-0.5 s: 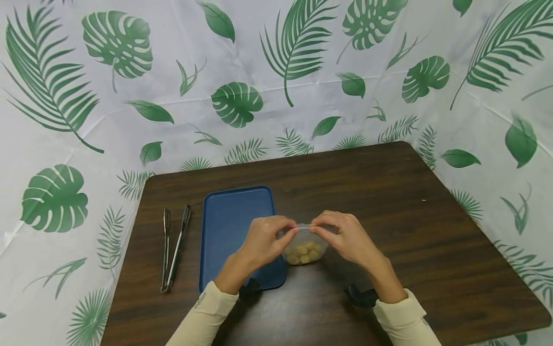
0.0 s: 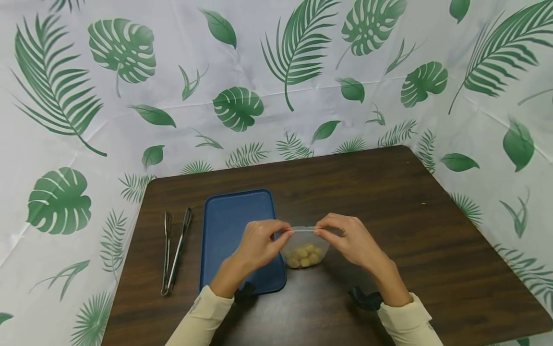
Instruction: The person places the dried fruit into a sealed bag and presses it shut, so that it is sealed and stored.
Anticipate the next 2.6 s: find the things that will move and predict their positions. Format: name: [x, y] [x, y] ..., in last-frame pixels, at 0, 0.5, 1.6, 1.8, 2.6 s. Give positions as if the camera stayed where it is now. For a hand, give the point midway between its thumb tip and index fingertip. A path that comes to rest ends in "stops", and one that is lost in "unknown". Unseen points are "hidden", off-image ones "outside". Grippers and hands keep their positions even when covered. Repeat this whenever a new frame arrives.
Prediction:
left hand: [295, 232] [289, 232] [284, 232] stops
right hand: [318, 233] [320, 233] [329, 234] [331, 235] [335, 238]

